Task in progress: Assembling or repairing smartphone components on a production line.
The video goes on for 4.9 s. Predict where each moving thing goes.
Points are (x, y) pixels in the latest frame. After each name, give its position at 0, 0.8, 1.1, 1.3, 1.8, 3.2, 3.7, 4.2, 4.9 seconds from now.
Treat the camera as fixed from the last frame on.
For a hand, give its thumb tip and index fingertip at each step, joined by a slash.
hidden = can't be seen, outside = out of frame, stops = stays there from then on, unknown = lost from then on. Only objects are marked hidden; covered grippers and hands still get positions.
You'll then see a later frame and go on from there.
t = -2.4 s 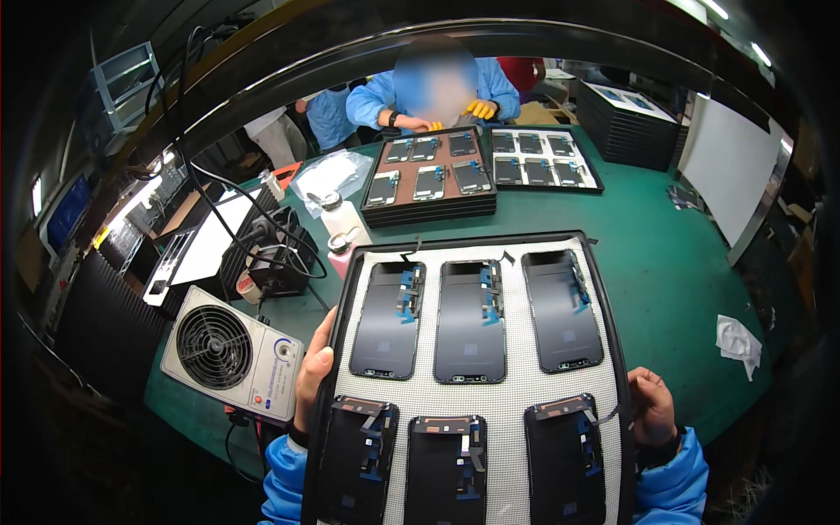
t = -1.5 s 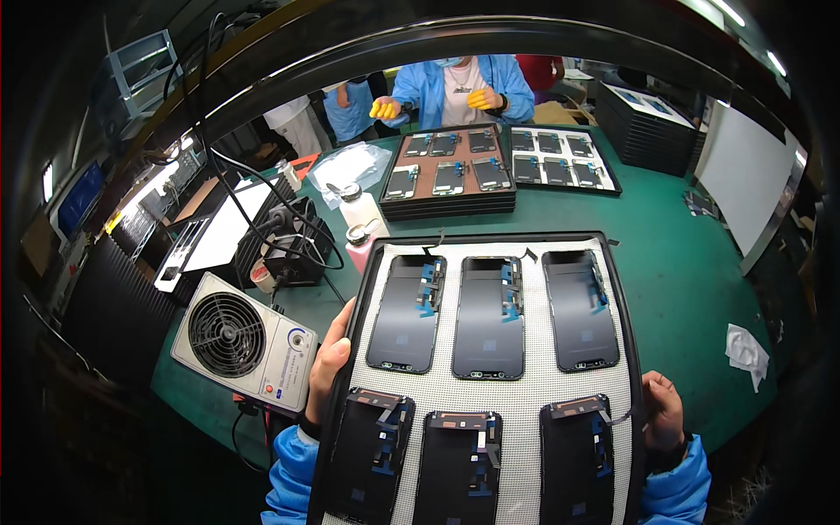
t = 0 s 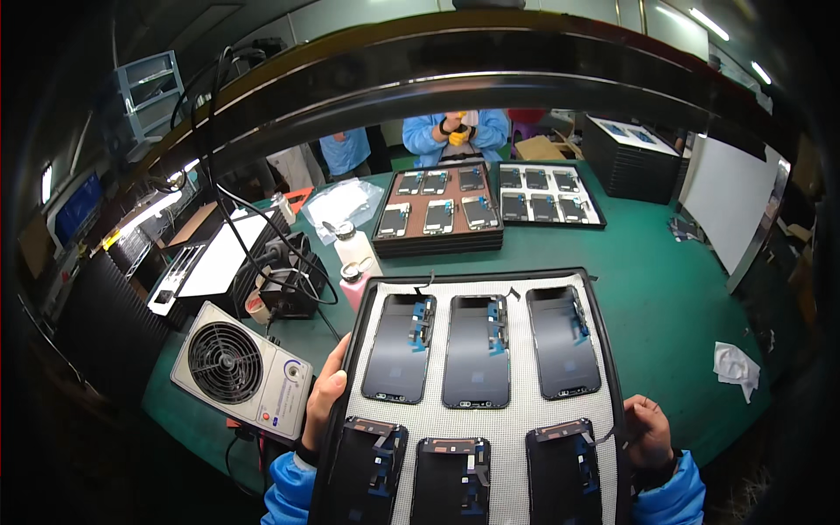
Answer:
stack of black trays with phone screens: (472, 420) (473, 419) (473, 420) (473, 420) (472, 421) (474, 418) (474, 420) (474, 418) (495, 406)
left hand: (342, 373)/(364, 334) (339, 369)/(359, 332) (341, 372)/(361, 334) (340, 371)/(359, 334) (340, 372)/(359, 333) (341, 370)/(364, 334) (341, 371)/(364, 333) (341, 369)/(365, 330) (374, 349)/(386, 318)

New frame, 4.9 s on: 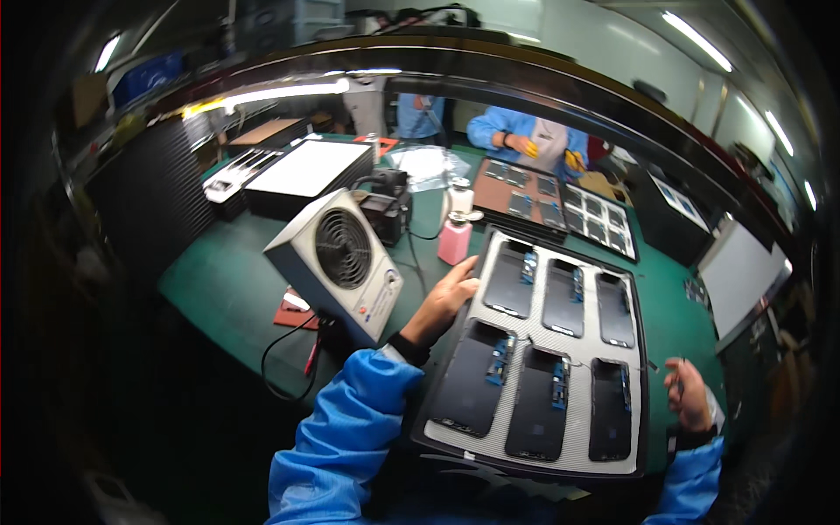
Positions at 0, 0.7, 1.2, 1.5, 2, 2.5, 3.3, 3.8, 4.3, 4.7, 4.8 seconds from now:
stack of black trays with phone screens: (549, 352) (553, 352) (554, 361) (546, 375) (540, 357) (555, 352) (523, 368) (527, 350) stops
left hand: (472, 279)/(478, 261) (431, 382)/(446, 346) (415, 407)/(436, 379) (429, 383)/(447, 373) (403, 396)/(433, 382) (310, 454)/(320, 435) (393, 477)/(401, 446) (395, 461)/(393, 424) (415, 171)/(406, 165) (573, 127)/(559, 132) (563, 135)/(549, 137)
right hand: (683, 362)/(670, 365) (640, 472)/(634, 475) (648, 398)/(640, 398) (657, 352)/(650, 354) (612, 445)/(605, 443) (614, 482)/(609, 467) (454, 440)/(483, 433) (571, 501)/(571, 484) (604, 486)/(599, 486) (607, 513)/(602, 510) (612, 512)/(607, 509)

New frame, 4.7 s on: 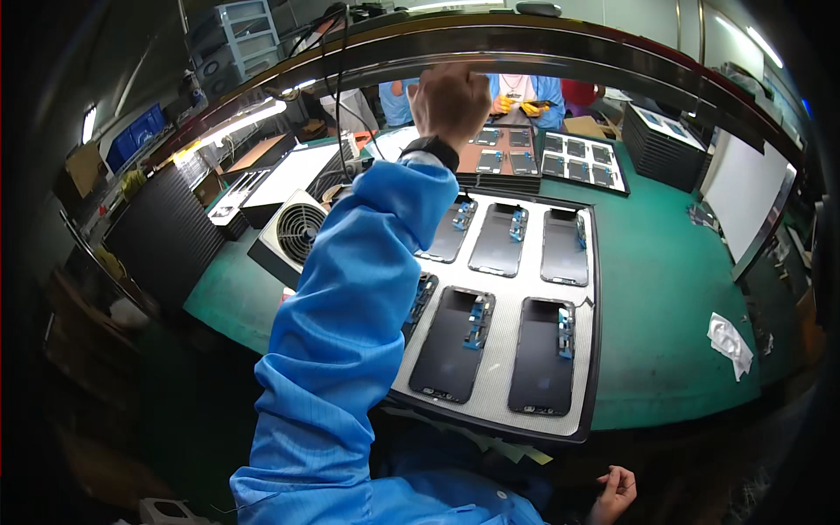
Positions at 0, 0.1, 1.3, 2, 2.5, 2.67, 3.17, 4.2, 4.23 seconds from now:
metal tweezers: hidden hidden (573, 138) (578, 156) (561, 148) (544, 146) hidden hidden hidden
left hand: (474, 74)/(469, 83) (473, 84)/(464, 90) (470, 111)/(465, 116) (464, 113)/(454, 114) (472, 109)/(464, 111) (477, 109)/(471, 110) (485, 114)/(479, 115) (505, 140)/(521, 94) (508, 142)/(522, 95)
right hand: (616, 471)/(611, 468) (622, 470)/(618, 467) (576, 140)/(589, 139) (582, 159)/(594, 159) (564, 154)/(578, 155) (553, 149)/(563, 153) (537, 151)/(541, 156) (534, 126)/(534, 96) (532, 128)/(531, 96)

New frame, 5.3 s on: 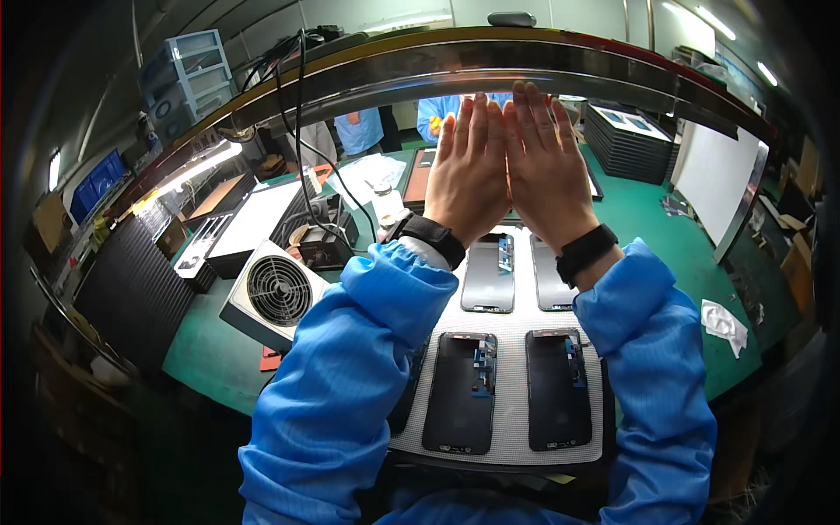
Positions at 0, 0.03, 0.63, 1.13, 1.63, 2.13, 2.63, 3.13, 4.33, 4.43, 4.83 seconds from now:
left hand: (508, 165)/(497, 105) (509, 165)/(499, 106) (475, 172)/(449, 100) (471, 164)/(456, 91) (416, 121)/(419, 80) (233, 242)/(208, 210) (212, 376)/(207, 355) (253, 369)/(259, 366) (232, 412)/(242, 387) (229, 418)/(239, 389) (238, 443)/(237, 411)
right hand: (509, 155)/(504, 104) (511, 156)/(506, 104) (530, 151)/(524, 107) (531, 152)/(521, 108) (557, 139)/(554, 96) (764, 233)/(749, 195) (750, 395)/(739, 376) (676, 412)/(668, 396) (701, 406)/(698, 383) (703, 402)/(699, 381) (690, 414)/(668, 385)

